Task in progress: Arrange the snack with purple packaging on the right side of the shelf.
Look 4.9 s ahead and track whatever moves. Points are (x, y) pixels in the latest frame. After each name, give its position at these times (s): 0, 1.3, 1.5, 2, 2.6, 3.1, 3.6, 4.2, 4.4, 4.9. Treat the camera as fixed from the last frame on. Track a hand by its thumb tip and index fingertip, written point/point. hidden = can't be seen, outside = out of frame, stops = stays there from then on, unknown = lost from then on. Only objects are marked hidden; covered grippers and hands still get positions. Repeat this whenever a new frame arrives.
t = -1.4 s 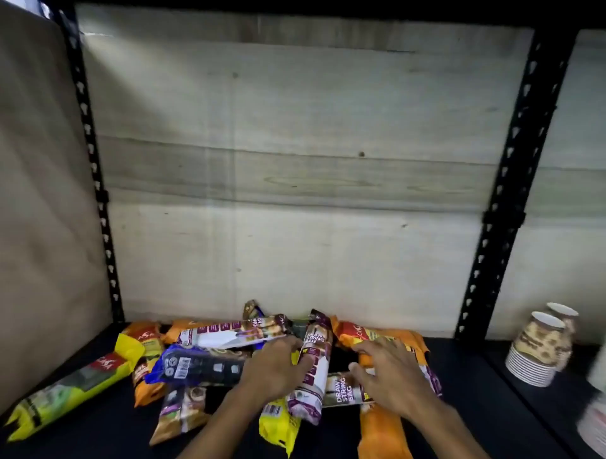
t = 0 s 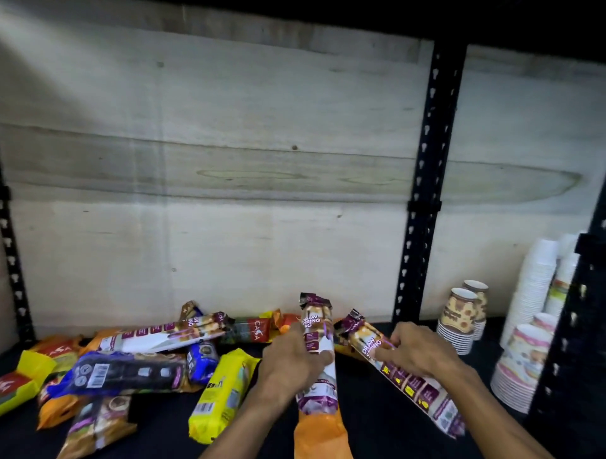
purple and white drawstring bag pack: (317, 358) (409, 398) (404, 397) (409, 405) stops
purple and white drawstring bag pack: (402, 374) (438, 390) (431, 391) (469, 410) stops
purple and white drawstring bag pack: (166, 336) (166, 336) (166, 336) (166, 336) (174, 335) (162, 336) (219, 300) (374, 347) (400, 366) (424, 386)
left hand: (333, 350)/(307, 330) (414, 387)/(398, 364) (390, 365)/(371, 357) (262, 331)/(249, 333) (141, 327)/(122, 324) (137, 336)/(115, 348) (197, 306)/(177, 322) (364, 364)/(368, 377) (398, 378)/(397, 388) (431, 397)/(424, 404)
right hand: (370, 353)/(393, 353) (420, 360)/(433, 382) (405, 340)/(418, 354) (302, 319)/(315, 314) (203, 319)/(224, 314) (194, 318)/(214, 308) (248, 285)/(278, 267) (373, 305)/(384, 301) (390, 324)/(394, 319) (404, 340)/(404, 337)

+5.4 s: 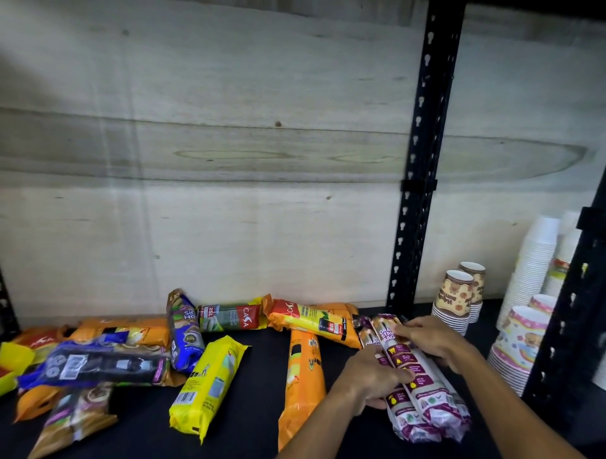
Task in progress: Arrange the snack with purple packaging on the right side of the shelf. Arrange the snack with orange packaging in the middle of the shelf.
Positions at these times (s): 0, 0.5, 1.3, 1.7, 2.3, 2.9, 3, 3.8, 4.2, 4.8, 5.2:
orange Casa garbage bag pack: (312, 322) (312, 322) (312, 322) (300, 316) (308, 318) (327, 307) (336, 324) (351, 375) stops
orange Casa garbage bag pack: (303, 383) (303, 383) (303, 383) (303, 383) (307, 378) (284, 388) (277, 383) (265, 353) (267, 325) (302, 345) (311, 368)
left hand: (418, 372)/(393, 348) (422, 377)/(394, 343) (297, 323)/(287, 331) (222, 328)/(210, 324) (327, 369)/(296, 360) (307, 385)/(278, 349) (298, 382)/(271, 343) (275, 341)/(261, 323) (272, 304)/(265, 310) (286, 310)/(275, 304) (299, 332)/(295, 328)
right hand: (392, 329)/(397, 340) (396, 333)/(399, 338) (341, 303)/(346, 298) (290, 314)/(309, 302) (296, 322)/(304, 296) (306, 292)/(331, 285) (312, 308)/(339, 303) (318, 346)/(344, 342) (285, 340)/(285, 314) (297, 356)/(304, 353) (294, 390)/(314, 366)

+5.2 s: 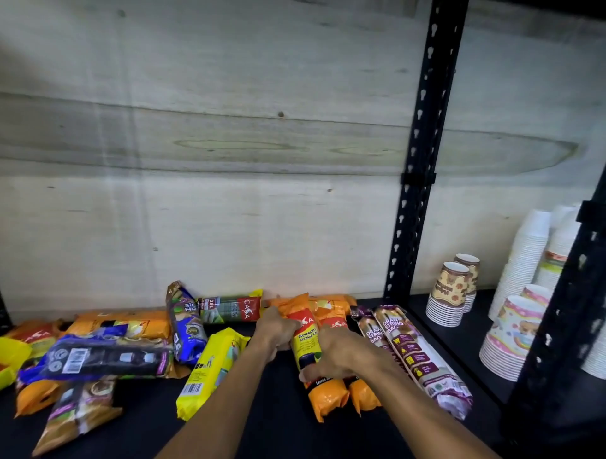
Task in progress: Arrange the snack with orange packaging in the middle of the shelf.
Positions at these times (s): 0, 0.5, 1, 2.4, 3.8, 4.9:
orange Casa garbage bag pack: (322, 305) (322, 305) (322, 305) (309, 285) (322, 283) (341, 354)
left hand: (301, 323)/(297, 319) (315, 337)/(295, 326) (298, 336)/(286, 331) (281, 353)/(274, 337) (313, 310)/(309, 312) (336, 350)/(312, 340)
right hand: (299, 379)/(317, 356) (338, 341)/(341, 332) (336, 323)/(347, 328) (317, 288)/(328, 280) (329, 254)/(330, 250) (320, 323)/(335, 321)

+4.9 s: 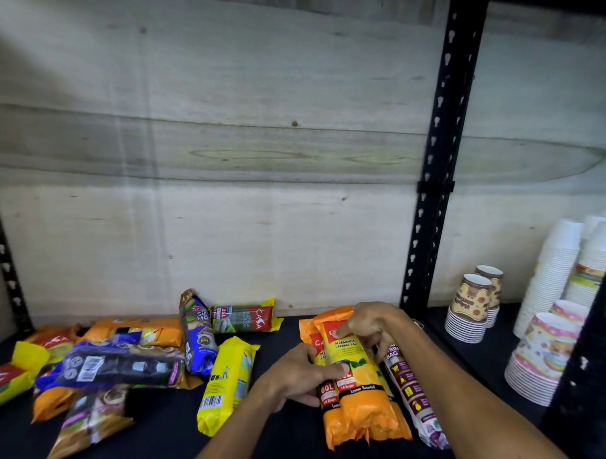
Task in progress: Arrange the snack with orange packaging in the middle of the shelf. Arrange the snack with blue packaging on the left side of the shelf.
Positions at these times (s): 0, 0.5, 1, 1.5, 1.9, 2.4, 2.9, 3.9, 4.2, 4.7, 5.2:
orange Casa garbage bag pack: (53, 369) (53, 369) (53, 369) (53, 369) (53, 369) (53, 369) (53, 369) (68, 375) (67, 372) (58, 353) (37, 298)
orange Casa garbage bag pack: (133, 332) (133, 332) (133, 332) (133, 332) (133, 332) (133, 332) (133, 332) (120, 331) (123, 329) (123, 323) (116, 295)
blue and gold bag pack: (119, 368) (119, 368) (119, 368) (119, 368) (122, 372) (91, 387) outside outside stops
left hand: (350, 366)/(325, 353) (355, 365)/(329, 350) (248, 317)/(235, 320) (83, 316)/(74, 335) (87, 339)/(80, 362) (43, 356)/(47, 363) outside (74, 334)/(60, 341) (79, 335)/(55, 341) (67, 307)/(34, 306) (47, 271)/(5, 255)
right hand: (333, 336)/(348, 334) (341, 339)/(355, 335) (295, 307)/(317, 298) (156, 315)/(172, 302) (91, 342)/(117, 352) (57, 376)/(87, 357) outside/(9, 440) (160, 339)/(147, 320) (160, 328)/(153, 316) (150, 324)/(151, 313) (133, 286)/(139, 280)

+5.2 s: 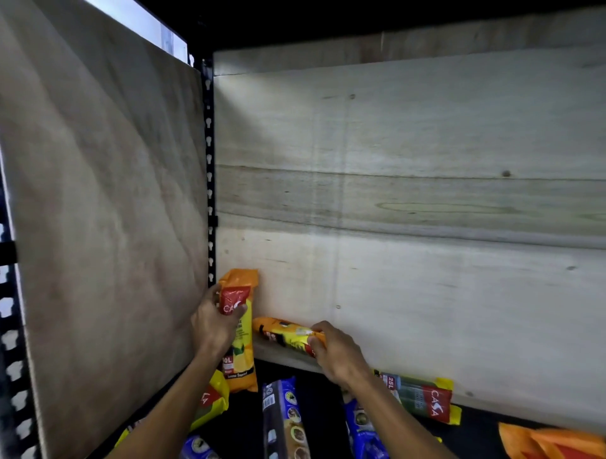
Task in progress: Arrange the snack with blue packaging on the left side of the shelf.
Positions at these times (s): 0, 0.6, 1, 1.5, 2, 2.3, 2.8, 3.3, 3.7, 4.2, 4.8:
orange Casa garbage bag pack: (238, 329) (303, 330) (443, 400) outside outside outside outside outside stops
orange Casa garbage bag pack: (292, 338) (390, 349) (592, 378) outside outside outside outside outside outside outside outside
left hand: (248, 306)/(221, 287) (312, 294)/(286, 273) (447, 341)/(406, 321) outside/(488, 426) outside outside/(482, 453) outside/(482, 455) outside outside outside outside
right hand: (310, 334)/(311, 326) (391, 334)/(391, 340) (590, 335)/(588, 339) (592, 377)/(593, 389) (554, 430)/(551, 416) (531, 432)/(535, 416) (513, 440)/(518, 391) (516, 427)/(522, 422) (522, 421)/(511, 403) (519, 426)/(526, 425) (502, 430)/(522, 436)

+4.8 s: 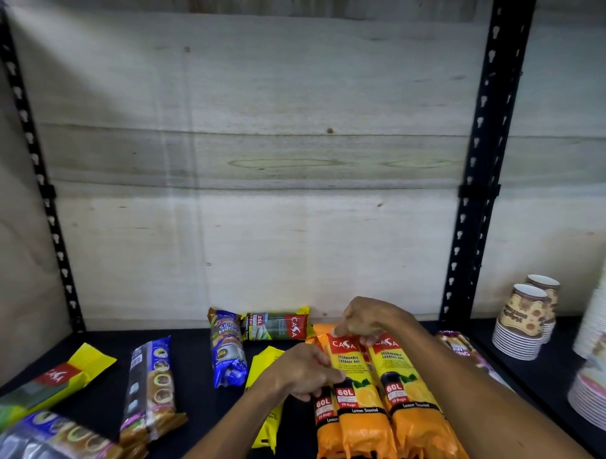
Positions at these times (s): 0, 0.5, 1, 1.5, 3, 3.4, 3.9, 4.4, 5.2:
orange Casa garbage bag pack: (354, 388) (340, 372) stops
short yellow garbage bag pack: (266, 397) (266, 397) (260, 397) (243, 328) (96, 337) stops
blue and gold bag pack: (227, 347) (227, 347) (227, 347) (227, 347) (223, 349) (223, 366) (286, 387) (290, 390) (291, 382)
left hand: (348, 371)/(335, 368) (298, 333)/(295, 345) (224, 349)/(214, 354) (233, 312)/(236, 332) (108, 344)/(80, 336) (173, 328)/(166, 331) (263, 348)/(272, 342) (271, 349)/(281, 341) (168, 348)/(162, 335)
right hand: (330, 330)/(347, 332) (317, 316)/(334, 322) (244, 361)/(281, 362) (260, 292)/(260, 300) (210, 350)/(231, 323) (207, 369)/(236, 323) (258, 392)/(290, 338) (262, 394)/(292, 348) (138, 390)/(166, 395)

